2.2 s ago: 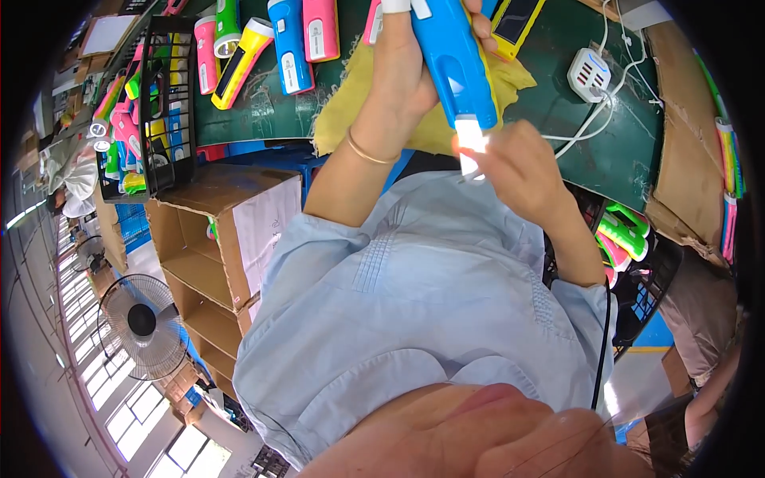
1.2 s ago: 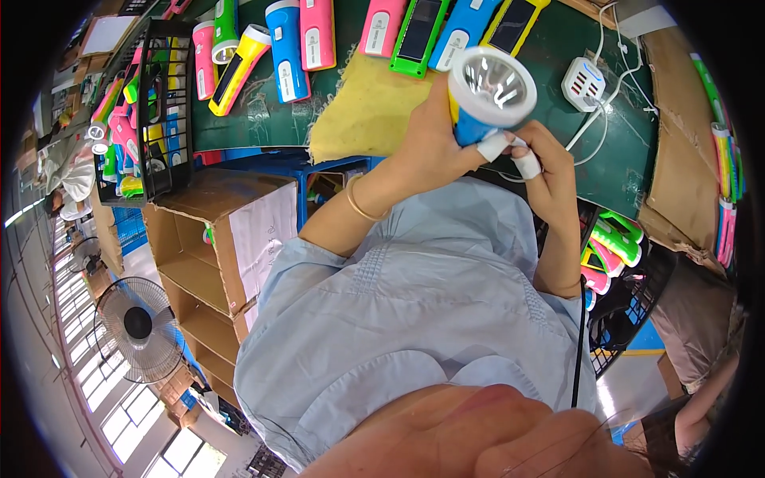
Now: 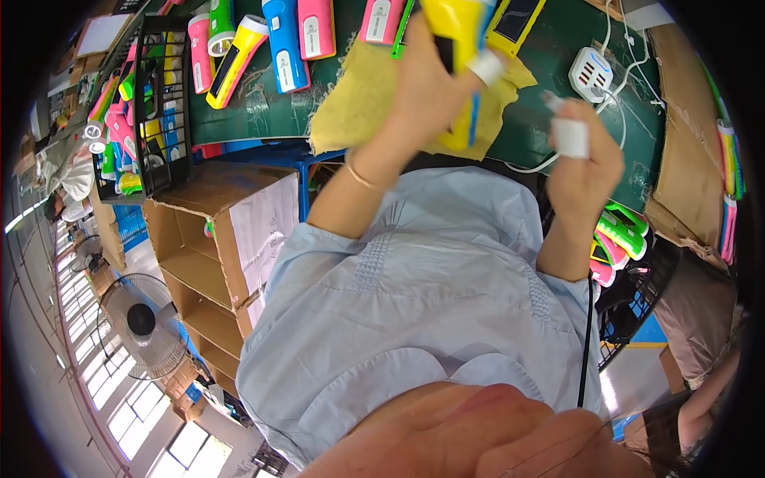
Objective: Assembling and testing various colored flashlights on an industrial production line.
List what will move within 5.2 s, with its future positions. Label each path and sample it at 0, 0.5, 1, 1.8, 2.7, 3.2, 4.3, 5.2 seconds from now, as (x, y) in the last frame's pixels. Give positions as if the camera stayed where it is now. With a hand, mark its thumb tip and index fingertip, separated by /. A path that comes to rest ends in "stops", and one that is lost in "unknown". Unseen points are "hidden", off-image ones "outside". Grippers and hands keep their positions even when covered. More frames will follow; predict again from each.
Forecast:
blue and yellow flashlight: (460, 54) (475, 56) (471, 56) (465, 47) (703, 136) (687, 217) stops
blue and yellow flashlight: hidden hidden hidden hidden hidden outside (480, 70) (457, 52)
white USB charging cable: (540, 166) (527, 169) (521, 165) (587, 145) (562, 164) (552, 156) (527, 169) (531, 169)
left hand: (496, 68)/(465, 17) outside outside (444, 44)/(447, 14) outside outside (492, 25)/(506, 34) outside/(484, 6)
right hand: (555, 104)/(547, 96) (489, 81)/(476, 53) (478, 74)/(460, 57) (465, 93)/(508, 63) (687, 145)/(687, 148) (615, 108)/(588, 86) (557, 129)/(552, 107) (531, 96)/(530, 82)

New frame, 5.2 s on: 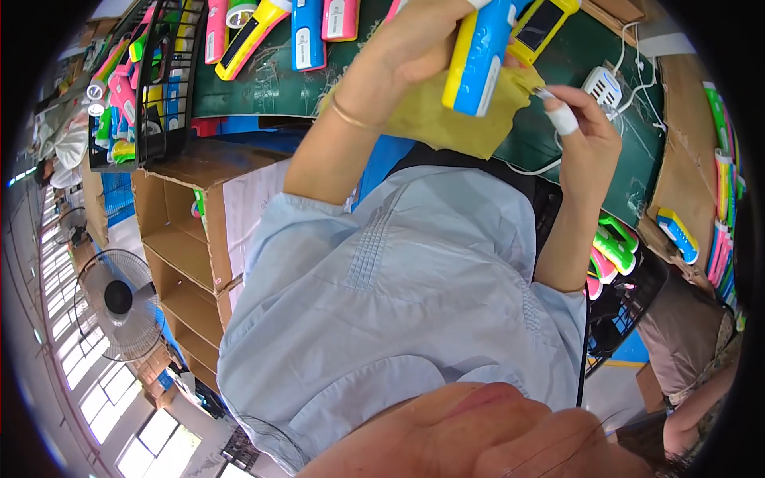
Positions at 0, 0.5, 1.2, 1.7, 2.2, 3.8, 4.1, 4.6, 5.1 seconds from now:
blue and yellow flashlight: (480, 50) (487, 46) (513, 120) (499, 95) (501, 85) (490, 43) (479, 64) (669, 117) (689, 174)
white USB charging cable: (538, 171) (600, 146) (603, 145) (536, 170) (615, 168) (590, 147) (581, 138) (555, 170) (564, 162)
left hand: outside/(512, 12) outside (514, 150)/(516, 68) (517, 129)/(494, 43) (518, 119)/(494, 53) outside outside/(493, 12) outside outside
right hand: (546, 101)/(546, 89) (489, 171)/(489, 131) (521, 127)/(525, 95) (551, 131)/(540, 134) (532, 104)/(539, 111) (477, 88)/(502, 68) (483, 96)/(481, 77) (673, 139)/(658, 122) (640, 129)/(638, 109)

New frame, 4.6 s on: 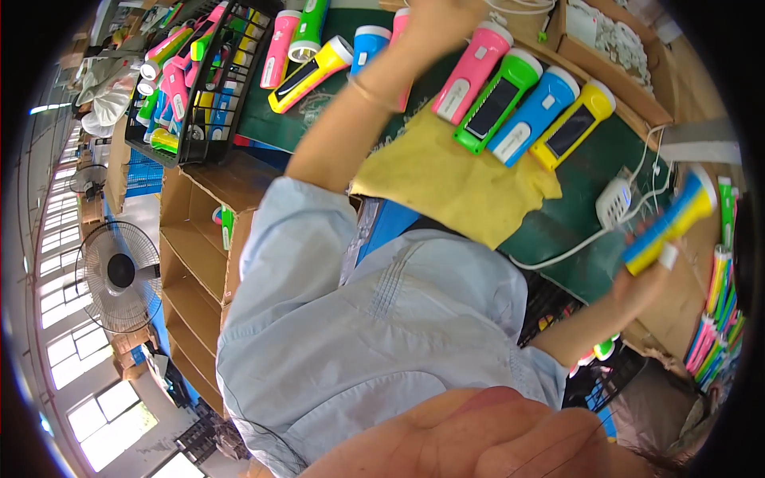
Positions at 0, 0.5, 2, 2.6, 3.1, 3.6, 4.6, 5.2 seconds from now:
blue and yellow flashlight: (669, 222) (680, 273) (680, 273) hidden hidden hidden hidden hidden
pink and blue flashlight: hidden outside (526, 176) (517, 117) (508, 169) (503, 171) (518, 194) (509, 189)
white USB charging cable: (552, 259) (562, 254) (525, 263) (528, 262) (596, 266) (578, 257) (526, 264) (601, 274)
left hand: outside outside (545, 139)/(554, 153) (542, 88)/(481, 7) (542, 123)/(546, 132) (487, 79)/(531, 105) (522, 224)/(512, 144) (529, 210)/(515, 162)
right hand: (668, 244)/(659, 225) (639, 232)/(642, 213) (553, 233)/(551, 221) (557, 212)/(550, 198) (539, 190)/(537, 174) (494, 267)/(481, 251) (545, 234)/(540, 232) (538, 207)/(541, 204)

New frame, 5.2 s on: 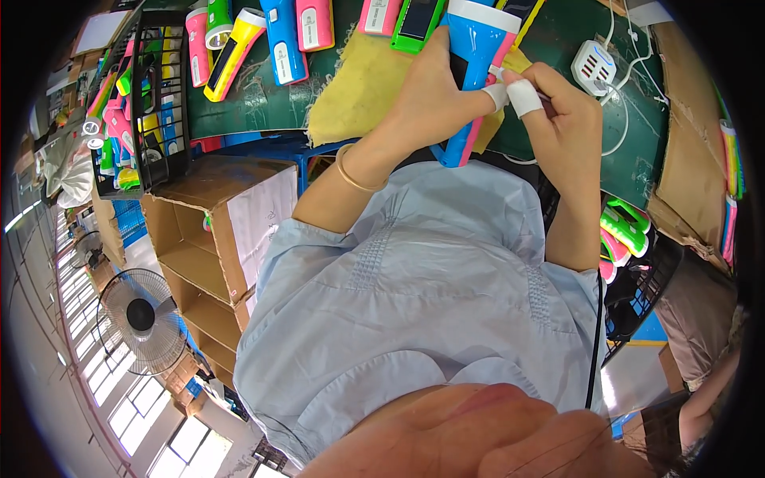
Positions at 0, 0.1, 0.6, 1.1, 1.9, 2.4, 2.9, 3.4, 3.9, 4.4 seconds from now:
pink and blue flashlight: (473, 81) (473, 81) (346, 31) hidden hidden hidden hidden hidden hidden hidden
yellow and pink flashlight: hidden hidden hidden hidden outside outside outside outside (460, 6) (479, 124)
white USB charging cable: (613, 149) (612, 152) (539, 151) (546, 152) (615, 132) (616, 133) (614, 132) (543, 153) (602, 117) (529, 163)
left hand: (504, 97)/(470, 52) (504, 94)/(468, 49) outside (90, 141)/(93, 135) outside outside outside outside (471, 64)/(484, 61) (511, 132)/(504, 99)
right hand: (511, 87)/(514, 86) (508, 87)/(516, 87) (618, 125)/(610, 106) (597, 118)/(588, 92) (553, 107)/(538, 90) (550, 101)/(533, 83) (545, 101)/(528, 79) (545, 72)/(531, 55) (491, 75)/(488, 61) (545, 50)/(544, 39)

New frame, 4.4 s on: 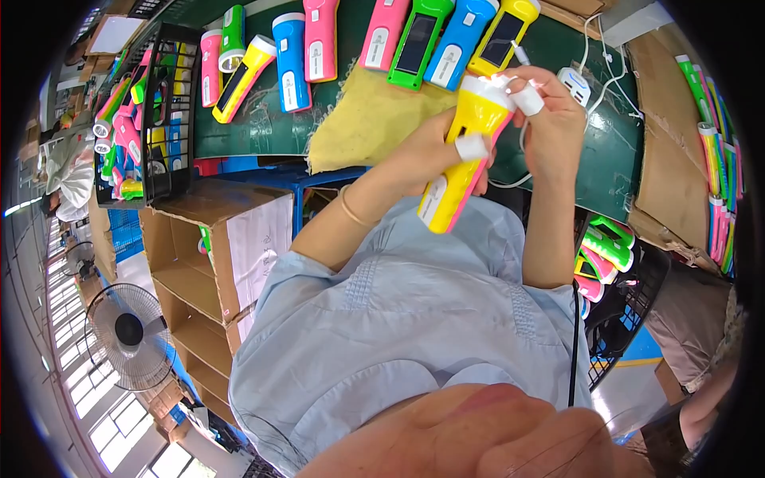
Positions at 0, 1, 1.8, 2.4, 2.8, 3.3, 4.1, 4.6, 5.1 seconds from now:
yellow and pink flashlight: (466, 153) (474, 130) (470, 95) (457, 61) (465, 69) (455, 88) (460, 113) (464, 110) (468, 109)
white USB charging cable: (512, 184) (508, 184) (504, 185) (518, 184) (511, 185) (570, 140) (573, 149) (513, 186) (586, 164)
left hand: (495, 156)/(489, 128) (494, 142)/(492, 105) (478, 59)/(491, 66) (484, 14)/outside (456, 12)/(481, 22) (412, 16)/(475, 28) (485, 153)/(461, 88) (482, 124)/(469, 69) (485, 130)/(461, 74)
right hand: (524, 80)/(523, 71) (494, 120)/(508, 112) (535, 136)/(527, 117) (542, 121)/(532, 110) (509, 97)/(508, 87) (460, 167)/(461, 137) (497, 143)/(496, 118) (525, 139)/(518, 155) (494, 120)/(503, 132)

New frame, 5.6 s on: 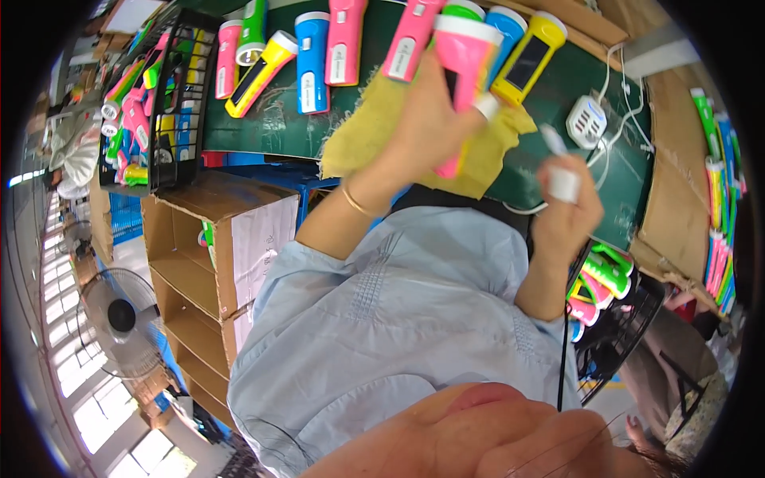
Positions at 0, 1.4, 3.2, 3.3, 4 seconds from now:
yellow and pink flashlight: (461, 93) (453, 183) (450, 133) (455, 133) (448, 156)
white USB charging cable: (524, 212) (556, 200) stops
left hand: (492, 106)/(459, 53) (460, 227)/(447, 198) (468, 193)/(457, 142) (469, 196)/(457, 137) (388, 79)/(458, 100)
right hand: (558, 157)/(544, 166) (433, 147)/(467, 133) (456, 161)/(461, 137) (460, 159)/(462, 136) (454, 172)/(442, 156)

